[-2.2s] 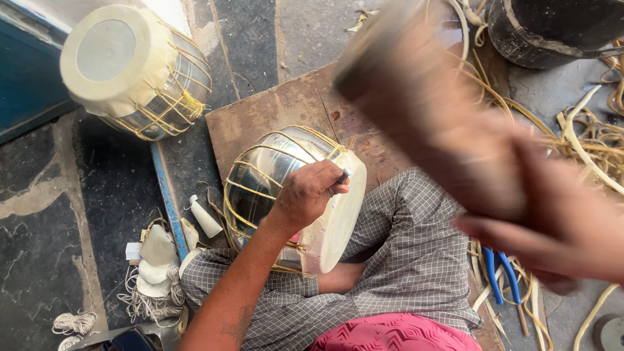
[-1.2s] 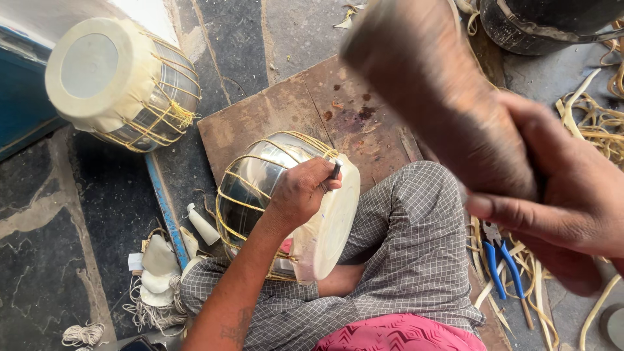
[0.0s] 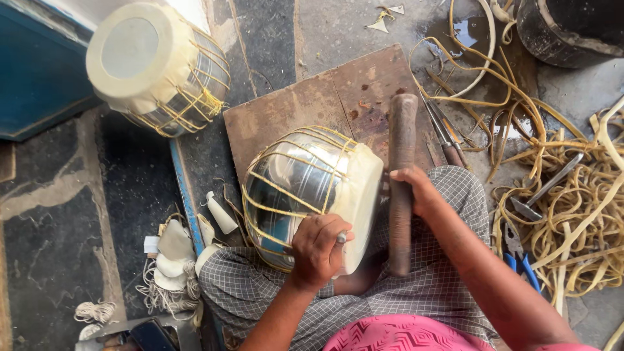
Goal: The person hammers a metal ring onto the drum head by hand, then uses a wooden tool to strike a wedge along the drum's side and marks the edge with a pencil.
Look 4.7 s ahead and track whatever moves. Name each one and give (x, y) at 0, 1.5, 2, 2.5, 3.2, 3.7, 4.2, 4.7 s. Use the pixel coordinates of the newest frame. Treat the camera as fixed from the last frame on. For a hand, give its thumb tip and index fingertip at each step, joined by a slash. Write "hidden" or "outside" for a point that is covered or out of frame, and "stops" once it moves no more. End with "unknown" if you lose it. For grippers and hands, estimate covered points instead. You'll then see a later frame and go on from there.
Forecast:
thick wooden club: (401, 184) (429, 234) (494, 208) (471, 214) (480, 214) (454, 220) (489, 200) (460, 217)
small metal punch: (341, 239) hidden (341, 199) (341, 196) (341, 191) stops
left hand: (348, 231)/(347, 229) (340, 202)/(339, 203) (352, 204)/(344, 199) (347, 208)/(347, 193) (350, 198)/(345, 193) (348, 202)/(348, 194) (353, 193)/(349, 190) (346, 193)/(347, 184)
right hand: (397, 175)/(387, 165) (429, 280)/(419, 187) (474, 260)/(476, 148) (471, 284)/(483, 162) (459, 259)/(452, 153) (439, 253)/(420, 165) (463, 240)/(464, 139) (438, 252)/(419, 161)

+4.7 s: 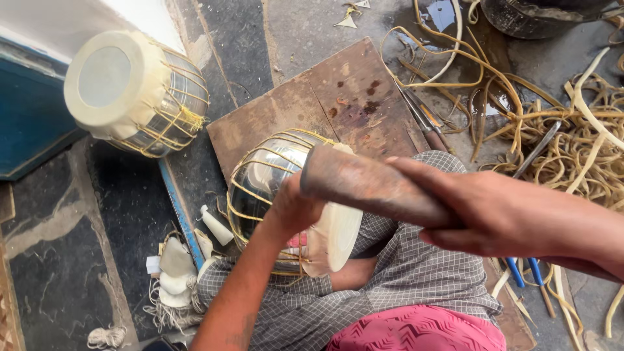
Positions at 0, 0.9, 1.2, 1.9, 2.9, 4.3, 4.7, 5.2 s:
steel drum with plain cream head: (294, 202) (292, 203) (296, 200) (298, 189) (305, 203) (317, 176) (302, 19) outside
thick wooden club: (439, 203) (448, 185) (472, 168) (425, 180) (419, 172) (510, 207) stops
small metal punch: (327, 185) (327, 185) (331, 163) (330, 138) (331, 212) hidden (233, 70) (232, 64)
left hand: (332, 189)/(331, 180) (335, 180)/(335, 177) (341, 172)/(335, 166) (332, 148)/(327, 145) (339, 218)/(330, 214) (253, 211)/(254, 205) (236, 69)/(242, 70) (225, 59)/(235, 59)
right hand: (420, 240)/(394, 151) (425, 219)/(406, 139) (440, 203)/(436, 114) (405, 173)/(401, 166) (410, 167)/(406, 154) (370, 164)/(376, 120) (331, 16)/outside outside

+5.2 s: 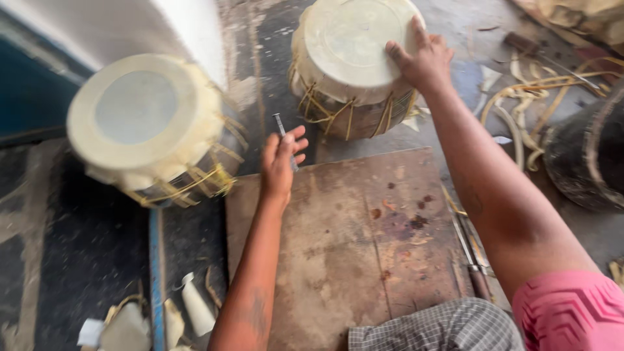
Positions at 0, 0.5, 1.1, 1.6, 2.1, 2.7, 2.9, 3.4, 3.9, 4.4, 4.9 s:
steel drum with plain cream head: (357, 63) (423, 159) stops
drum with grey-centred cream head: (154, 130) (154, 130) (195, 189) (366, 290) (395, 309) (324, 273) (277, 279) (393, 259) stops
small metal punch: (286, 142) (152, 221) hidden hidden hidden hidden hidden hidden hidden hidden hidden
left hand: (281, 136)/(289, 137) (130, 219)/(142, 213) (156, 227)/(164, 211) (267, 258)/(275, 255) (302, 252)/(307, 249) (371, 284)/(365, 279) (359, 284)/(351, 279) (258, 342)/(246, 342) outside outside outside
right hand: (390, 49)/(419, 21) (259, 78)/(266, 47) (247, 221)/(285, 155) (401, 316)/(450, 274) outside/(489, 306) outside outside outside (453, 293)/(467, 294) (488, 333)/(483, 323) outside

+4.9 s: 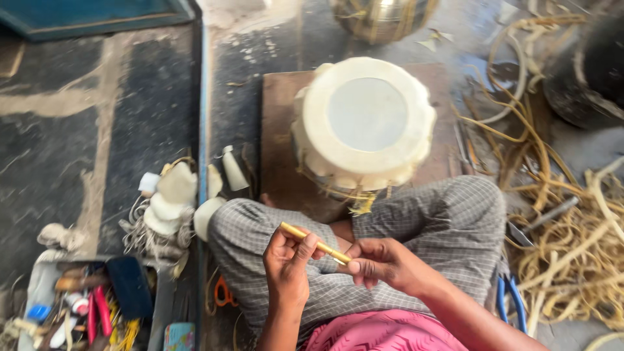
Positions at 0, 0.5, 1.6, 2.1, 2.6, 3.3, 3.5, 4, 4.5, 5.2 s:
drum with grey-centred cream head: (363, 132) (363, 132) (363, 132) (363, 132) (343, 138) stops
gold pen-like pencil: (316, 244) (323, 265) (448, 216) (429, 197) (427, 196) (426, 198) (425, 199) (426, 201) (428, 199) (444, 201)
left hand: (307, 237)/(305, 236) (313, 261)/(312, 248) (174, 260)/(173, 250) (339, 187)/(330, 173) (365, 190)/(359, 172) stops
right hand: (351, 268)/(348, 269) (345, 258)/(352, 249) (436, 215)/(430, 209) (395, 193)/(403, 188) (384, 191)/(395, 188) (382, 190)/(392, 188) (382, 190)/(391, 186) (383, 191)/(391, 187) (383, 190)/(391, 186) (393, 206)/(403, 202)

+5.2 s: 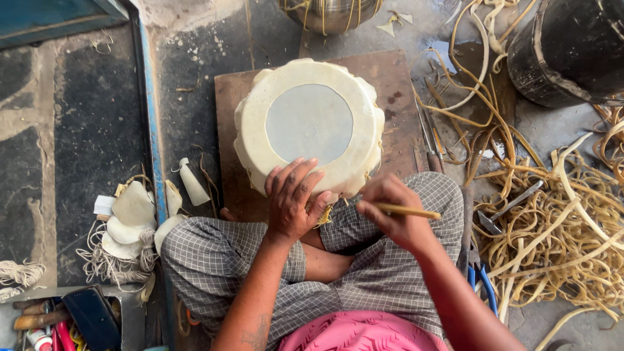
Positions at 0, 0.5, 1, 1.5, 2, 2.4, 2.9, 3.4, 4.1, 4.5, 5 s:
drum with grey-centred cream head: (309, 135) (312, 137) (316, 140) (307, 136) (301, 160) (290, 150) (296, 175) (315, 204) (301, 185) (318, 197) (305, 199)
gold pen-like pencil: (402, 210) (420, 290) (412, 291) (412, 291) (412, 291) (412, 291) (412, 291) (412, 291) (412, 291) hidden hidden
left hand: (329, 193)/(320, 173) (325, 194)/(320, 175) (208, 174)/(239, 132) (280, 163)/(239, 134) (263, 115)/(223, 79) (254, 160)/(225, 145) (262, 139)/(264, 108) (287, 188)/(281, 145) (279, 142)/(283, 115) (295, 162)/(298, 130) (284, 180)/(286, 144)
right hand: (361, 207)/(371, 203) (440, 322)/(431, 294) (413, 256)/(412, 233) (345, 166)/(371, 116) (336, 237)/(326, 214) (339, 149)/(364, 110) (354, 239)/(355, 218) (349, 175)/(351, 132) (334, 138)/(340, 111) (355, 157)/(356, 139) (347, 175)/(347, 154)

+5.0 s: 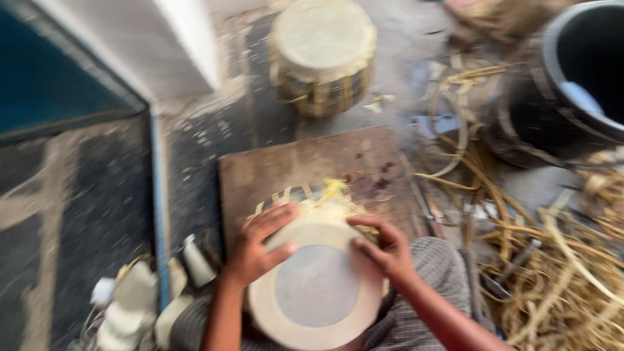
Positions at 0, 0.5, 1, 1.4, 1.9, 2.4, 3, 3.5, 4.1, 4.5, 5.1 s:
drum with grey-centred cream head: (316, 268) (317, 263) (321, 265) (325, 260) (324, 256) (324, 246) (315, 238) (305, 234) (305, 221) (310, 218) (301, 216)
left hand: (294, 248)/(295, 214) (305, 245)/(313, 221) (280, 290)/(319, 236) (256, 314)/(326, 239) (255, 327)/(329, 237) (264, 326)/(325, 234) (232, 281)/(304, 201) (244, 260)/(236, 233) (301, 276)/(255, 235) (323, 272)/(268, 232) (322, 268)/(265, 237)
right hand: (354, 240)/(352, 219) (347, 254)/(329, 212) (384, 275)/(328, 252) (402, 287)/(331, 254) (413, 292)/(331, 252) (415, 287)/(333, 244) (399, 251)/(312, 210) (377, 235)/(377, 206) (351, 271)/(364, 218) (332, 272)/(352, 220) (418, 306)/(419, 297)

